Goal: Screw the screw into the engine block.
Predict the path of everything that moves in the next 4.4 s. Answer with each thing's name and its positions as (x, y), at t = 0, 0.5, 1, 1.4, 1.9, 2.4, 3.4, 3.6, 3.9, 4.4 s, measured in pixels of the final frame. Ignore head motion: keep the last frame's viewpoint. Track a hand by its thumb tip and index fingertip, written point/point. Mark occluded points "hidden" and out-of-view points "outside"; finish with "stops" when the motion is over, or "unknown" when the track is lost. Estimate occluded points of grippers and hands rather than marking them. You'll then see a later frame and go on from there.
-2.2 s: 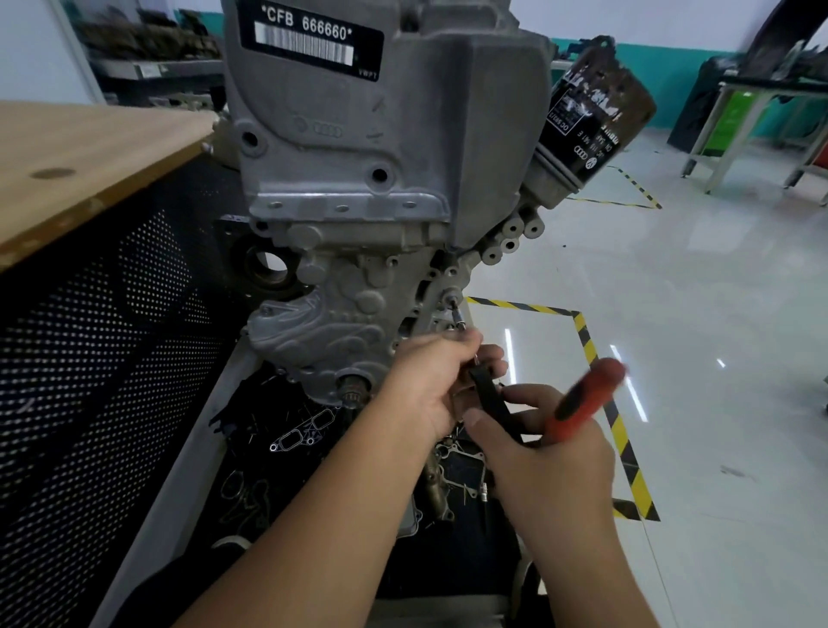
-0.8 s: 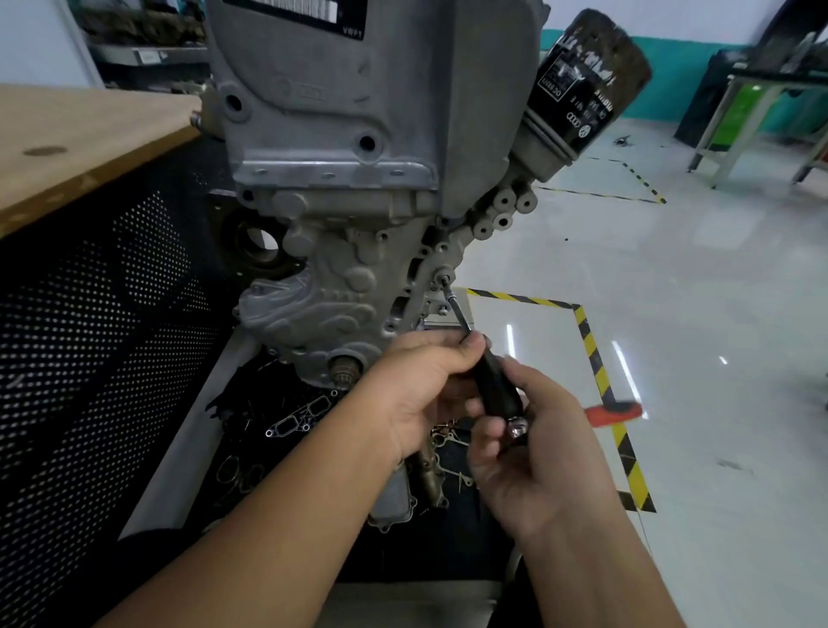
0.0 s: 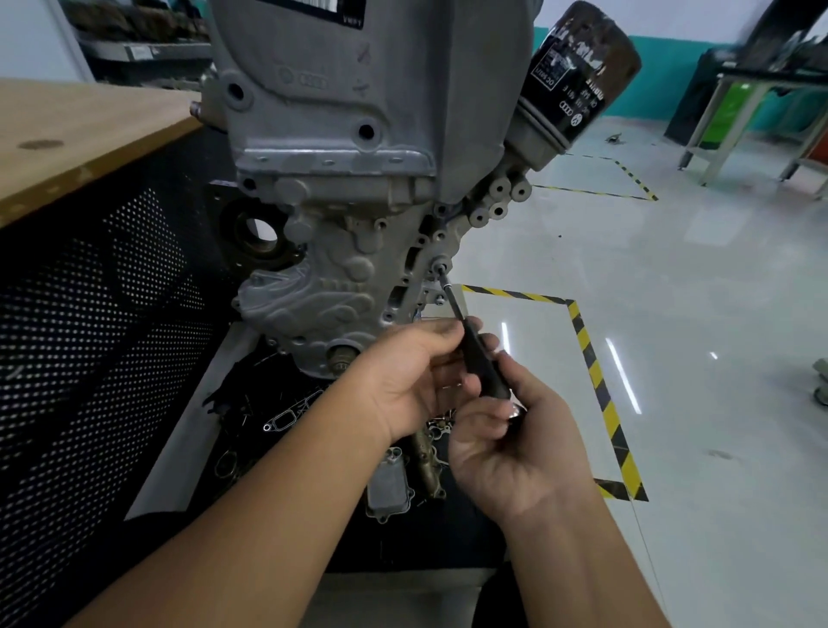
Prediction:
red-handled ratchet with black socket driver: (489, 377) (491, 376) (487, 383) (480, 404) (476, 399) (474, 403) (473, 366) (492, 376) (478, 365) (473, 362)
left hand: (463, 329)/(483, 327) (461, 325)/(477, 324) (466, 322)/(478, 324) (474, 311)/(468, 329) (479, 315)/(490, 333) (477, 308)/(478, 333) (459, 302)/(471, 317) (466, 315)/(490, 322) (483, 313)/(484, 332) (475, 312)/(476, 335)
right hand: (484, 350)/(474, 342) (495, 357)/(475, 347) (466, 359)/(458, 363) (455, 366)/(469, 377) (458, 369)/(471, 379) (456, 370)/(466, 385) (450, 377)/(466, 379) (489, 359)/(481, 358) (461, 378)/(479, 387) (458, 369)/(477, 382)

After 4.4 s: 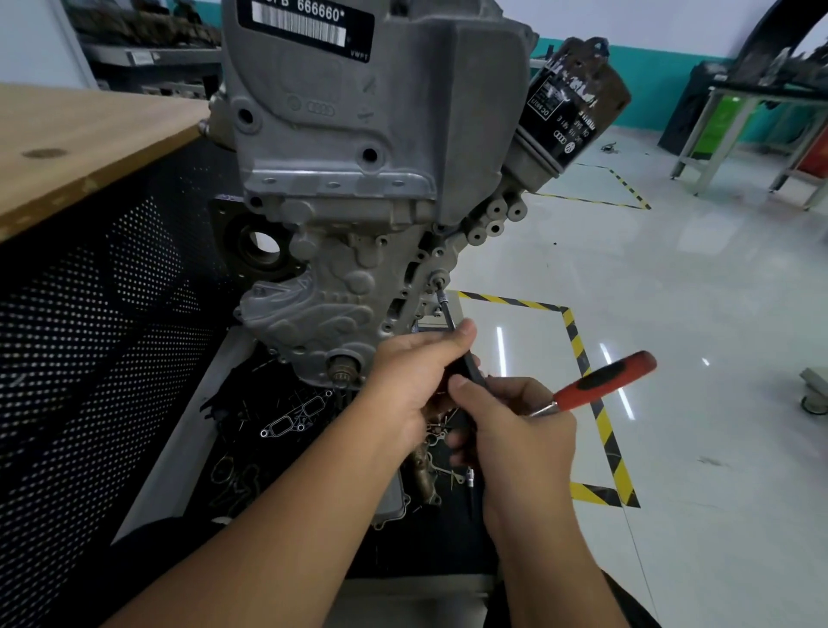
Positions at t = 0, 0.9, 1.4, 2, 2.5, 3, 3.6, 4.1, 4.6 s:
red-handled ratchet with black socket driver: (471, 374) (471, 405) (467, 371) (480, 388) (476, 379) (526, 357) (497, 387) (492, 396) (495, 382)
left hand: (473, 326)/(474, 348) (479, 336)/(473, 351) (476, 331)/(474, 347) (468, 335)/(483, 338) (478, 341)/(485, 345) (488, 345)/(495, 345) stops
right hand: (456, 382)/(475, 394) (460, 379)/(481, 396) (462, 378)/(486, 394) (473, 377)/(469, 375) (505, 340)/(493, 357) (499, 326)/(492, 333) (556, 344)/(530, 351) (533, 367)/(515, 362) (475, 380)/(495, 347)

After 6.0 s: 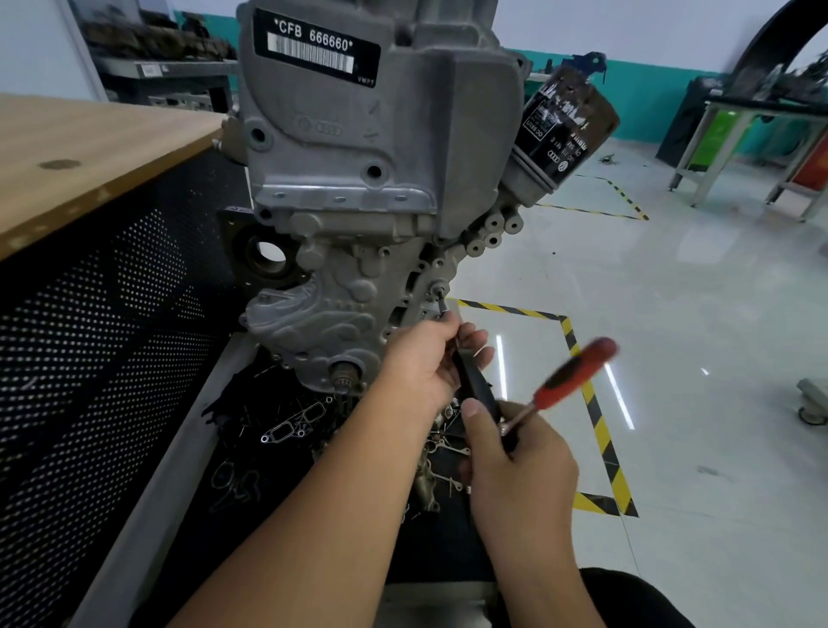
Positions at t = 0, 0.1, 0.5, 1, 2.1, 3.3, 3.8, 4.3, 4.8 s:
red-handled ratchet with black socket driver: (481, 394) (482, 393) (478, 393) (481, 392) (490, 387) (495, 388) (482, 396) (470, 379) (476, 370)
left hand: (459, 319)/(468, 330) (462, 318)/(470, 328) (455, 308)/(464, 317) (456, 308)/(465, 315) (445, 307)/(464, 314) (451, 305)/(470, 317) (459, 303)/(473, 317) (449, 308)/(466, 319) (449, 306)/(464, 318)
right hand: (480, 392)/(472, 418) (466, 399)/(474, 417) (468, 405)/(476, 392) (470, 387)/(463, 401) (467, 372)/(469, 384) (479, 381)/(488, 406) (499, 373)/(480, 387) (474, 386)/(468, 430) (478, 377)/(482, 406)

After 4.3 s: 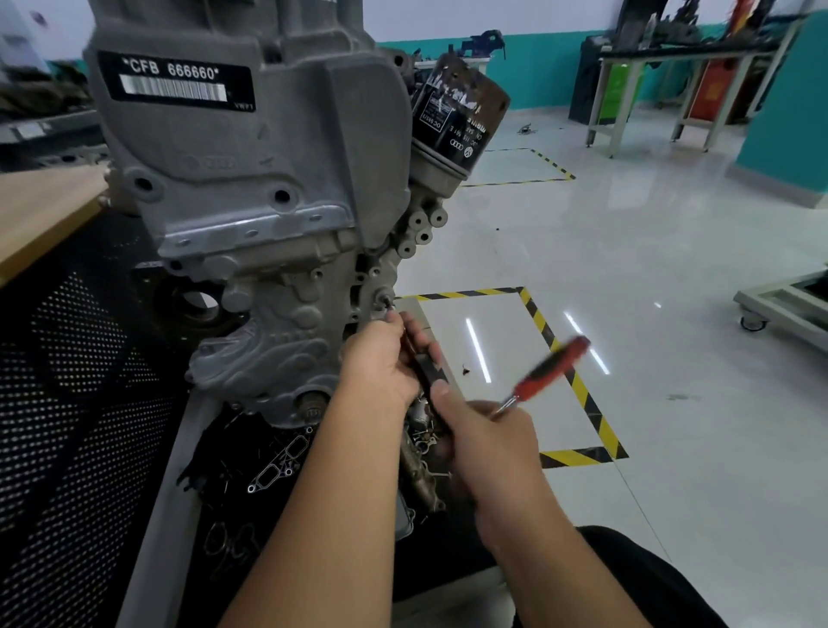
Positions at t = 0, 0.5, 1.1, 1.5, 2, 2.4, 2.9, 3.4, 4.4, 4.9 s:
red-handled ratchet with black socket driver: (432, 381) (436, 370) (453, 372) (457, 377) (443, 373) (448, 371) (455, 391) (448, 398) (445, 405) (441, 377)
left hand: (398, 314)/(415, 321) (398, 312)/(414, 321) (408, 314)/(420, 316) (411, 311)/(424, 316) (405, 310)/(419, 313) (404, 312)/(416, 312) (408, 313)/(420, 315) (403, 317)/(418, 318) (411, 328)/(425, 333) (416, 319)/(424, 330)
right hand: (437, 387)/(440, 432) (438, 378)/(448, 405) (447, 368)/(464, 408) (440, 377)/(471, 397) (453, 369)/(458, 400) (440, 383)/(455, 392) (447, 373)/(444, 389) (429, 385)/(432, 396) (474, 356)/(445, 364) (472, 356)/(475, 351)

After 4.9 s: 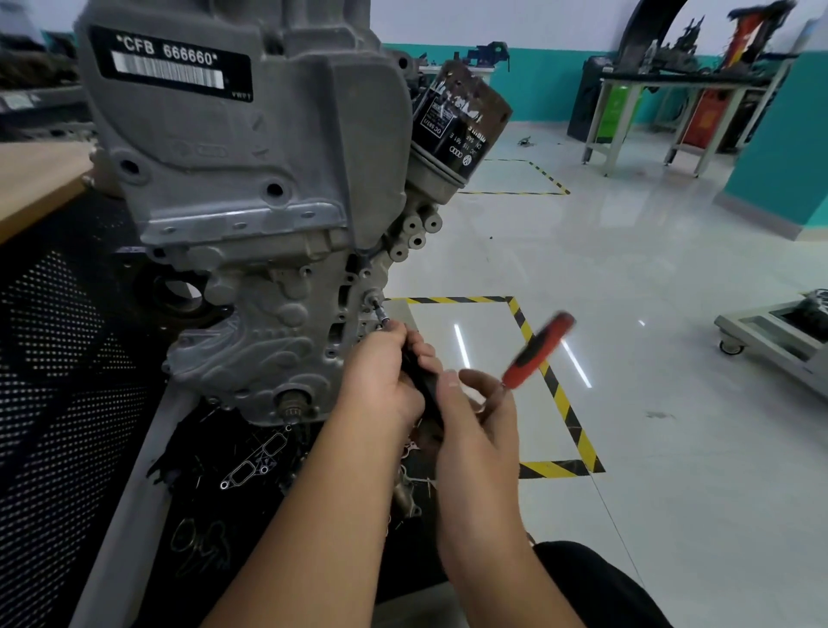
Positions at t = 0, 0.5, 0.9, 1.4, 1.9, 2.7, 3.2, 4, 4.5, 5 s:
red-handled ratchet with black socket driver: (426, 383) (433, 386) (443, 390) (441, 389) (437, 395) (427, 392) (421, 392) (432, 399) (445, 403) (430, 403)
left hand: (404, 323)/(411, 334) (399, 312)/(410, 321) (423, 335)/(432, 331) (430, 339)/(432, 340) (430, 343)/(429, 340) (422, 343)/(422, 345) (417, 343)/(424, 351) (418, 345)/(423, 348) (434, 346)/(429, 350) (429, 353)/(423, 345)
right hand: (458, 364)/(461, 360) (437, 397)/(461, 380) (459, 385)/(438, 379) (456, 381)/(425, 392) (452, 372)/(437, 392) (437, 368)/(446, 360) (433, 366)/(440, 363) (430, 373)/(411, 377) (471, 393)/(439, 416) (440, 411)/(423, 428)

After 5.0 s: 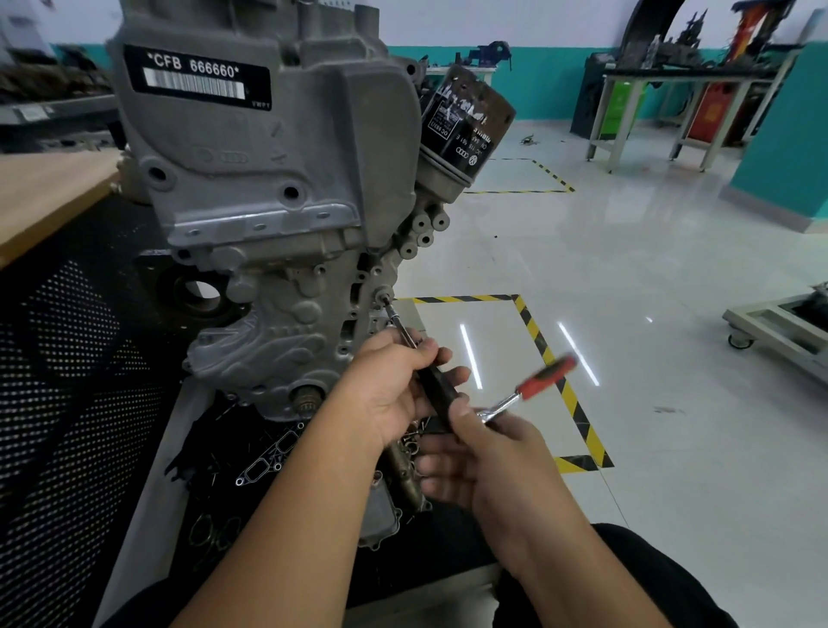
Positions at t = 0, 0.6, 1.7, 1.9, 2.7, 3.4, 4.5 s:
left hand: (439, 346)/(433, 338) (440, 338)/(433, 337) (434, 336)/(434, 340) (412, 328)/(425, 334) (393, 308)/(411, 317) (427, 328)/(438, 335) (440, 342)/(443, 348)
right hand: (451, 400)/(435, 417) (460, 390)/(469, 385) (454, 407)/(473, 385) (458, 402)/(454, 396) (441, 398)/(439, 394) (457, 407)/(456, 386) (446, 400)/(455, 383)

